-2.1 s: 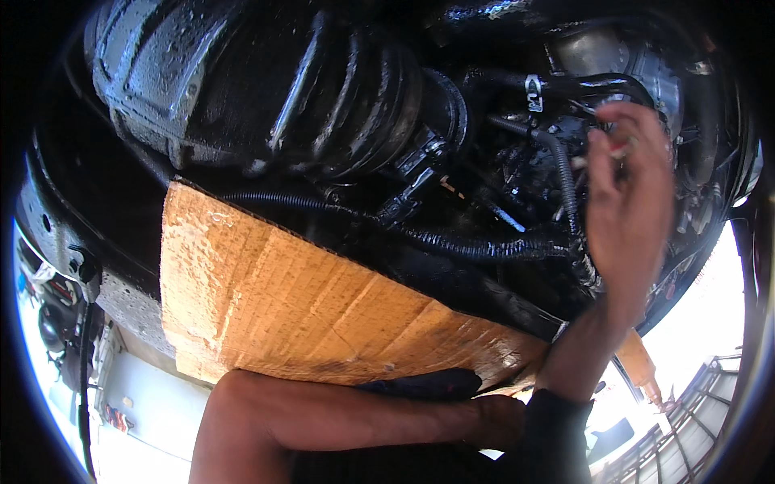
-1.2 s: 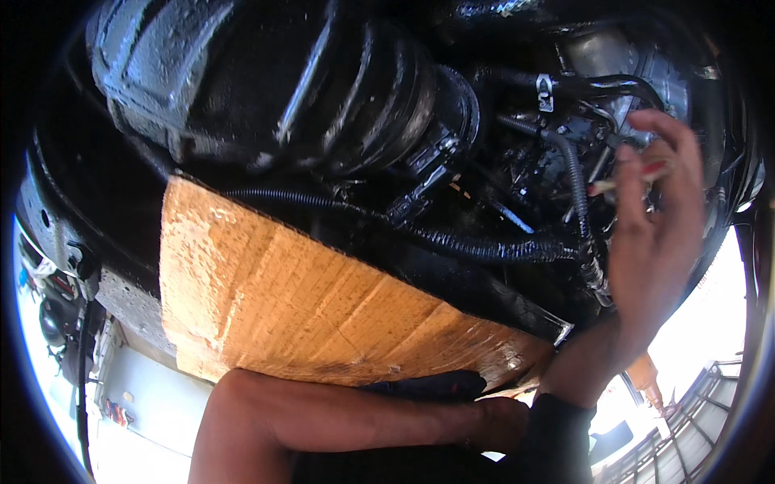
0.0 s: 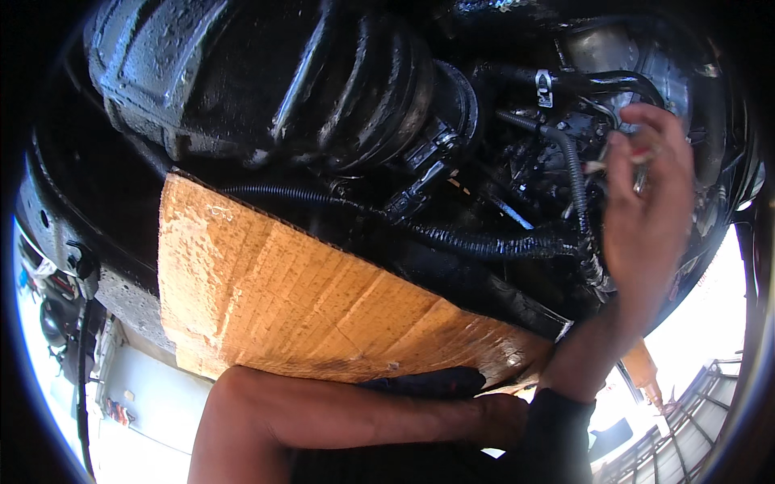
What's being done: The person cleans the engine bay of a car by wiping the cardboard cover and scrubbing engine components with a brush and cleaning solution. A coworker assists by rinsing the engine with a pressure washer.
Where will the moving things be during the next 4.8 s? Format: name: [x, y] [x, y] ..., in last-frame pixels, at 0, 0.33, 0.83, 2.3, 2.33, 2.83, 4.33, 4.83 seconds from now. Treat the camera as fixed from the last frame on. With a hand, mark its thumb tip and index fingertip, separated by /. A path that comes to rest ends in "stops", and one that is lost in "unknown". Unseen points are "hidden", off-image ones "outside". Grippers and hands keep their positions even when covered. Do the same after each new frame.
red and white toothbrush: [603, 165] [577, 166] [597, 154] [638, 159] [639, 159] [640, 157] [669, 196] [684, 201]
right hand: [613, 139]/[613, 142] [612, 147]/[611, 147] [621, 141]/[621, 137] [610, 133]/[616, 125] [613, 132]/[617, 125] [666, 133]/[665, 120] [714, 166]/[683, 165] [731, 195]/[708, 186]

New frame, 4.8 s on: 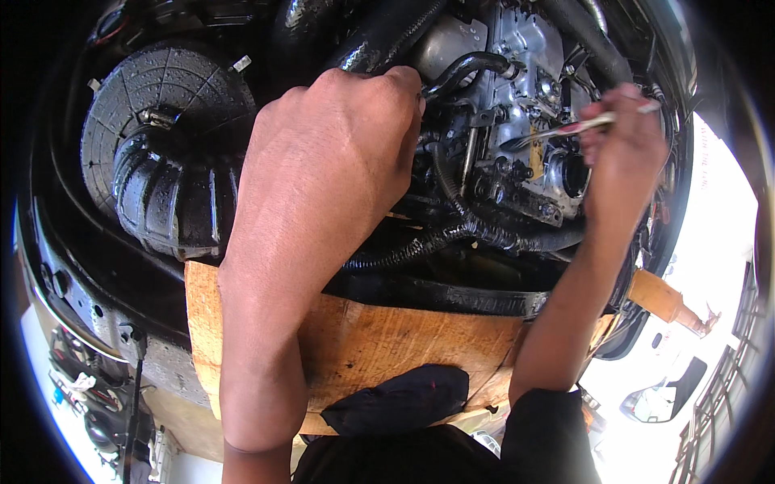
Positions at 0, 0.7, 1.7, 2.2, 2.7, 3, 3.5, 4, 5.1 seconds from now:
red and white toothbrush: [579, 126] [539, 120] [541, 124] [536, 113] [541, 111] [546, 120] [559, 104] [548, 119] [562, 101]
left hand: [394, 109]/[393, 101] [383, 104]/[385, 98] [402, 105]/[400, 94] [400, 90]/[400, 82] [400, 97]/[398, 89] [400, 101]/[396, 95] [398, 101]/[395, 95] [397, 108]/[393, 105] [393, 116]/[386, 119]
right hand: [621, 83]/[597, 95] [570, 76]/[552, 90] [575, 62]/[557, 85] [556, 66]/[541, 91] [567, 69]/[553, 89] [568, 69]/[554, 92] [585, 69]/[565, 89] [572, 68]/[556, 94] [592, 49]/[569, 66]

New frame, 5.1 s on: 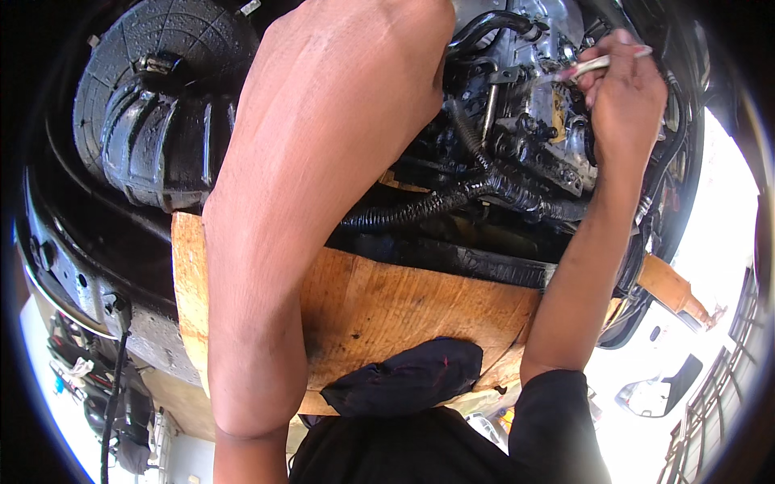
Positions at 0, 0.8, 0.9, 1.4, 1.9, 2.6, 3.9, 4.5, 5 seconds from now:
red and white toothbrush: [586, 67] [696, 249] [635, 297] [601, 338] [593, 314] [597, 305] [553, 301] [553, 295] [553, 193]
orange spray bottle: [668, 286] [668, 286] [668, 286] [668, 286] [668, 286] [641, 384] [325, 284] [340, 290] [341, 281]
left hand: [417, 52]/[408, 57] [491, 32]/[446, 17] [529, 36]/[487, 20] [697, 354]/[711, 330] [698, 301]/[721, 262] [713, 372]/[733, 342] [464, 222]/[426, 222] [475, 225]/[441, 212] [468, 217]/[442, 197]
right hand: [617, 19]/[592, 34] [682, 294]/[680, 268] [622, 320]/[630, 310] [590, 348]/[598, 345] [580, 329]/[587, 325] [581, 323]/[589, 317] [547, 329]/[556, 318] [551, 328]/[558, 316] [576, 184]/[598, 178]

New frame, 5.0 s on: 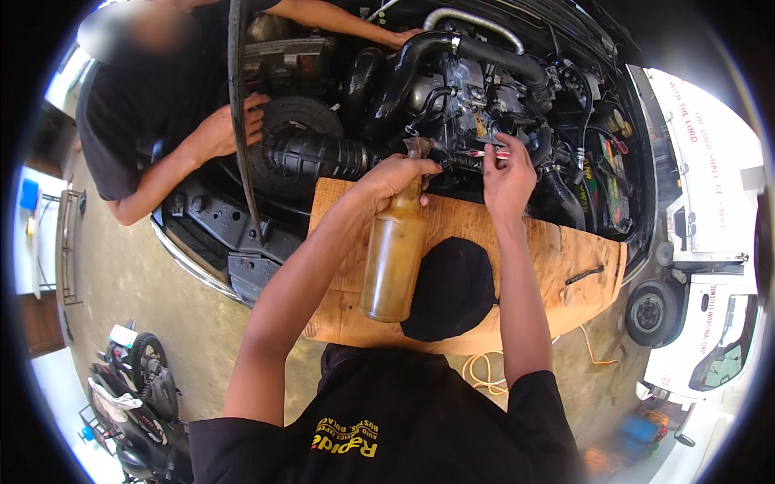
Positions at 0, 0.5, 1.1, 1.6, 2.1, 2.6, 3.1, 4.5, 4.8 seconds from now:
red and white toothbrush: [482, 154] [469, 132] [462, 116] [461, 117] [455, 121] [454, 127] [459, 118] [443, 123] [499, 138]
orange spray bottle: [395, 246] [396, 256] [395, 261] [396, 261] [394, 261] stops
right hand: [489, 144]/[499, 137] [470, 110]/[474, 118] [460, 84]/[465, 93] [461, 81]/[462, 95] [455, 83]/[458, 97] [459, 87]/[461, 96] [457, 82]/[463, 87] [437, 96]/[445, 98] [515, 120]/[510, 128]

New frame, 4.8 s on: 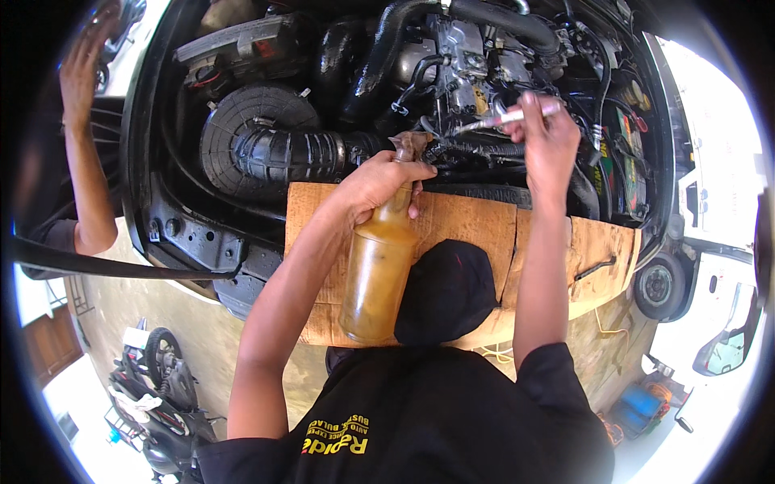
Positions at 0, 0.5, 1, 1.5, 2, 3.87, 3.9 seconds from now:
red and white toothbrush: [503, 119] [492, 173] [506, 172] [492, 170] [531, 218] [478, 160] [473, 162]
left hand: [433, 170]/[423, 173] [444, 177]/[430, 184] [444, 179]/[432, 183] [454, 183]/[440, 190] [449, 178]/[436, 180] [448, 193]/[433, 179] [450, 194]/[436, 183]
right hand: [523, 97]/[517, 106] [511, 184]/[505, 171] [513, 175]/[511, 171] [499, 175]/[496, 171] [535, 232]/[535, 223] [482, 163]/[484, 160] [483, 163]/[485, 161]

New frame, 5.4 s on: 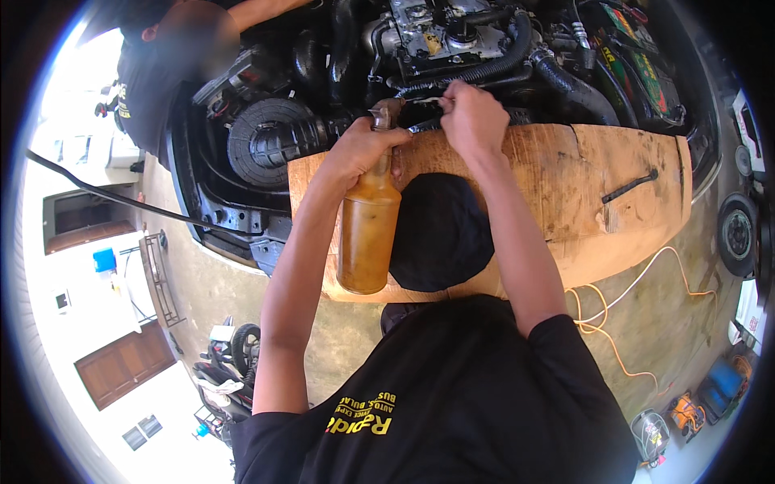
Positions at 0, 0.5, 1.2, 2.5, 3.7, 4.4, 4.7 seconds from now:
red and white toothbrush: [438, 100] [446, 98] [456, 94] [467, 90] [476, 91] [434, 92] [443, 90]
right hand: [445, 100]/[450, 99] [455, 97]/[460, 97] [467, 98]/[470, 94] [472, 88]/[483, 89] [481, 90]/[490, 92] [443, 90]/[446, 87] [453, 86]/[457, 86]

